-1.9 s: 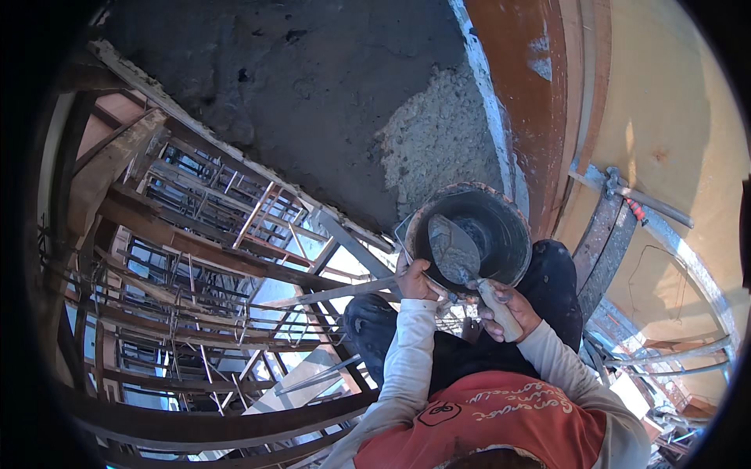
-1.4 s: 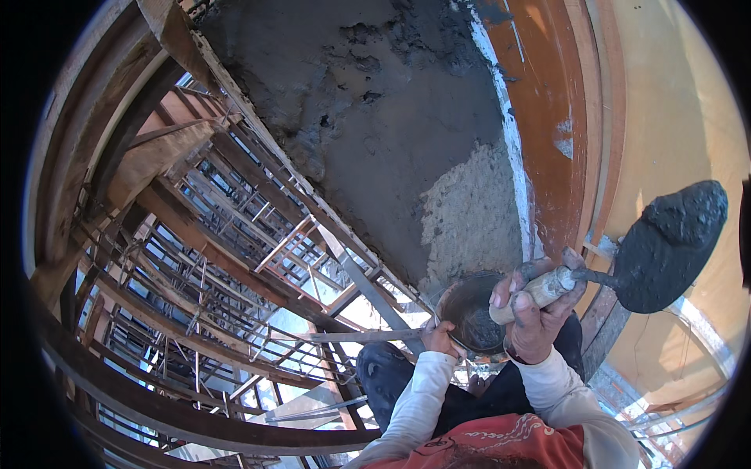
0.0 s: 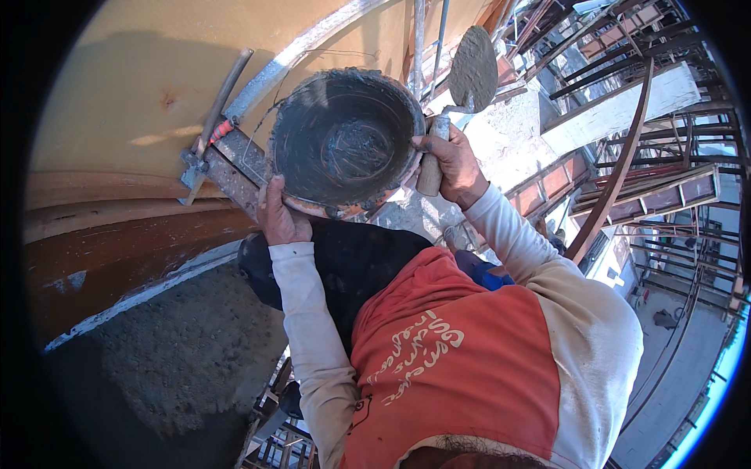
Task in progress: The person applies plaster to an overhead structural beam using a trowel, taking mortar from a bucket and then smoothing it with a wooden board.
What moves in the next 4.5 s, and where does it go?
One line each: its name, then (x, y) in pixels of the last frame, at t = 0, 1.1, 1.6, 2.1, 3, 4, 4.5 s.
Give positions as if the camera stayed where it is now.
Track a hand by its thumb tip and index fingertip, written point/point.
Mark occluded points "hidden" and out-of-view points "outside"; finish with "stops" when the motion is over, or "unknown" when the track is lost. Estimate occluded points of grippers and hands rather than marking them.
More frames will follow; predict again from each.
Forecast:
mortar-stained plastic bucket: (346, 143) (416, 222) (411, 221) (394, 217) hidden hidden hidden
wooden-handled oval trowel: (462, 96) (461, 205) (452, 203) (430, 198) (396, 163) hidden hidden
left hand: (272, 183)/(272, 170) (360, 289)/(360, 263) (304, 305)/(292, 290) (311, 325)/(298, 311) (305, 327)/(287, 315) unknown
right hand: (414, 143)/(417, 130) (434, 230)/(437, 226) (430, 228)/(434, 226) (411, 223)/(416, 219) (399, 192)/(402, 180) (137, 433)/(118, 426) outside

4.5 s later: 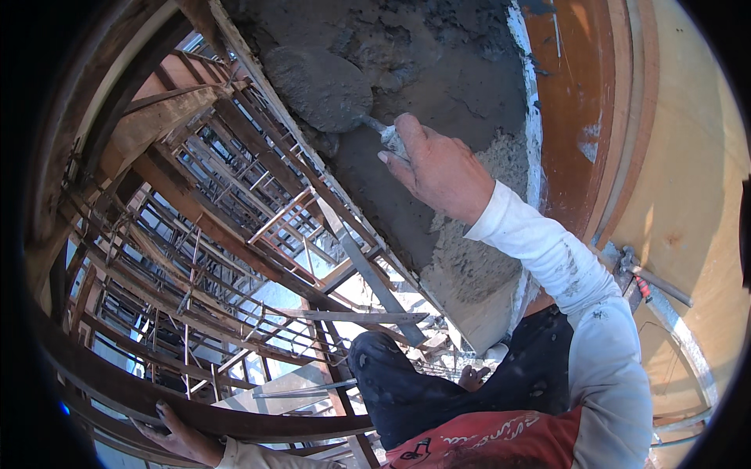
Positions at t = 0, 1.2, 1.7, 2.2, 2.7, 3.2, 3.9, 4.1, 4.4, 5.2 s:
wooden-handled oval trowel: (338, 101) (348, 117) (420, 165) (341, 39) (358, 48) (371, 55) (408, 48) outside outside outside
right hand: (388, 155)/(404, 137) (400, 167)/(415, 149) (493, 165)/(485, 160) (421, 21)/(417, 8) outside (449, 45)/(436, 29) (483, 35)/(469, 20) outside outside outside

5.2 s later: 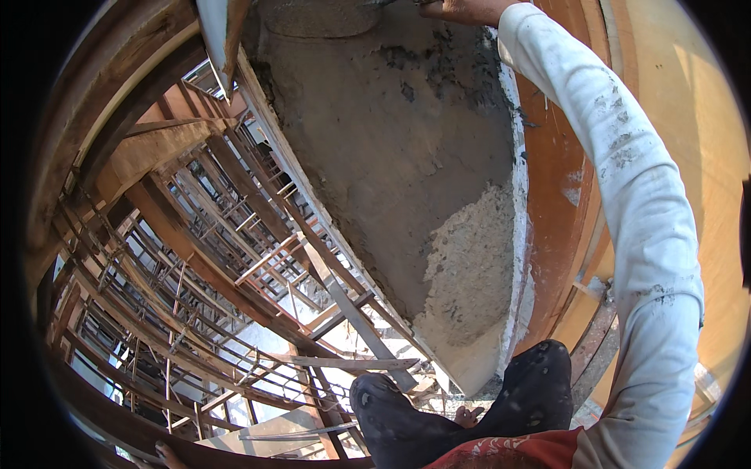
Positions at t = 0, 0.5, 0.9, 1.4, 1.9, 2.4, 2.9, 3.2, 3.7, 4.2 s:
wooden-handled oval trowel: (338, 14) (321, 56) (337, 45) (336, 64) (322, 84) (350, 143) (356, 167) (356, 143) (377, 176) (362, 159)
right hand: (426, 6)/outside (391, 82)/(389, 42) (404, 78)/(399, 43) (410, 96)/(404, 60) (393, 112)/(388, 73) (416, 180)/(413, 143) (423, 198)/(419, 170) (419, 178)/(421, 156) (426, 225)/(429, 203) (410, 205)/(417, 180)

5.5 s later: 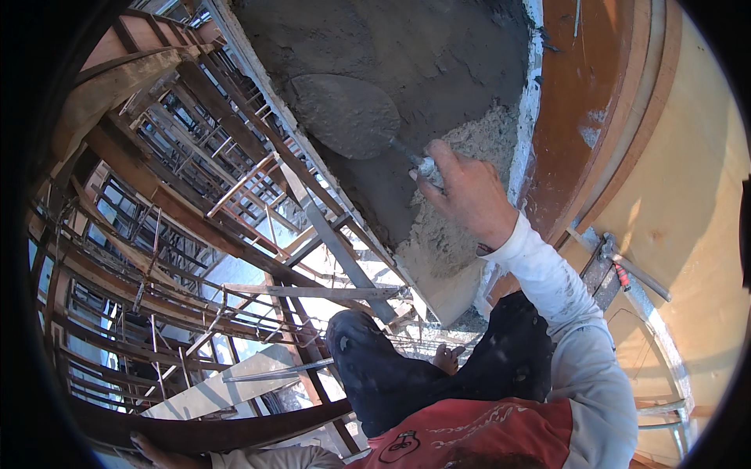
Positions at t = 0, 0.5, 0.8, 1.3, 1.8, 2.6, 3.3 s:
wooden-handled oval trowel: (361, 124) (404, 204) (426, 186) (426, 239) (413, 166) outside (470, 46)
right hand: (423, 182)/(433, 158) (439, 242)/(441, 225) (462, 218)/(468, 207) (461, 249)/(455, 238) (480, 165)/(471, 160) (515, 47)/(516, 23) (516, 96)/(518, 78)

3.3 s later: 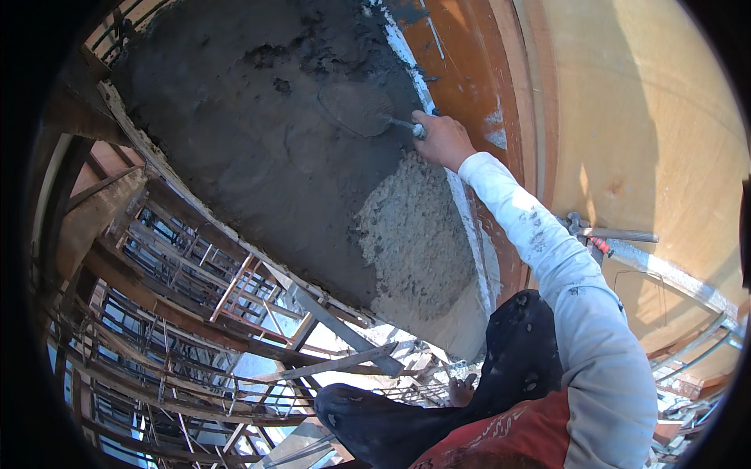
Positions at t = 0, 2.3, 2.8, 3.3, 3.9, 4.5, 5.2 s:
wooden-handled oval trowel: (367, 111) (575, 256) (384, 360) (530, 296) (566, 412) (553, 436) hidden
right hand: (421, 138)/(418, 119) (576, 291)/(579, 282) (435, 382)/(424, 371) (538, 374)/(537, 352) (563, 415)/(560, 422) (558, 433)/(556, 439) (532, 402)/(524, 381)

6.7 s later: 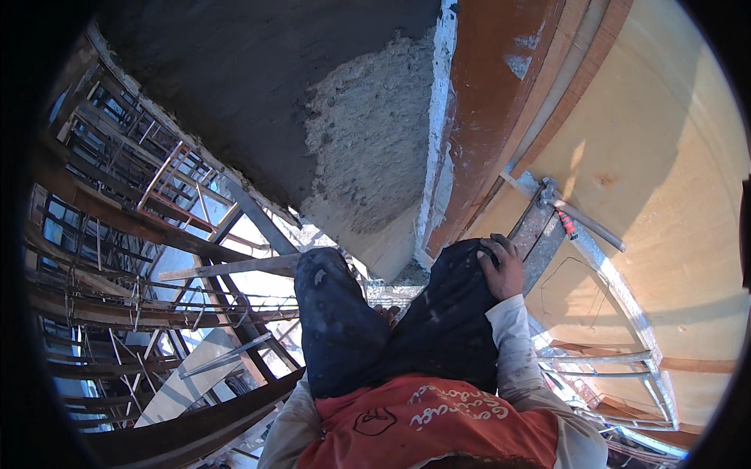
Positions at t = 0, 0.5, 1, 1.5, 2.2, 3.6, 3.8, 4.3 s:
long narrow wooden board: (231, 267) (231, 267) (231, 267) (241, 266) (242, 250) (431, 28) (422, 47) (422, 98)
left hand: (347, 296)/(350, 294) (365, 301)/(361, 296) (297, 293)/(301, 294) (276, 258)/(281, 260) (243, 255)/(250, 238) (201, 183)/(201, 161) (224, 190)/(233, 161) (232, 202)/(228, 187)
right hand: (481, 257)/(485, 242) (485, 247)/(489, 236) (511, 256)/(515, 240) (534, 317)/(539, 304) (342, 283)/(339, 258) (416, 114)/(432, 108) (417, 117)/(432, 110) (420, 141)/(434, 131)

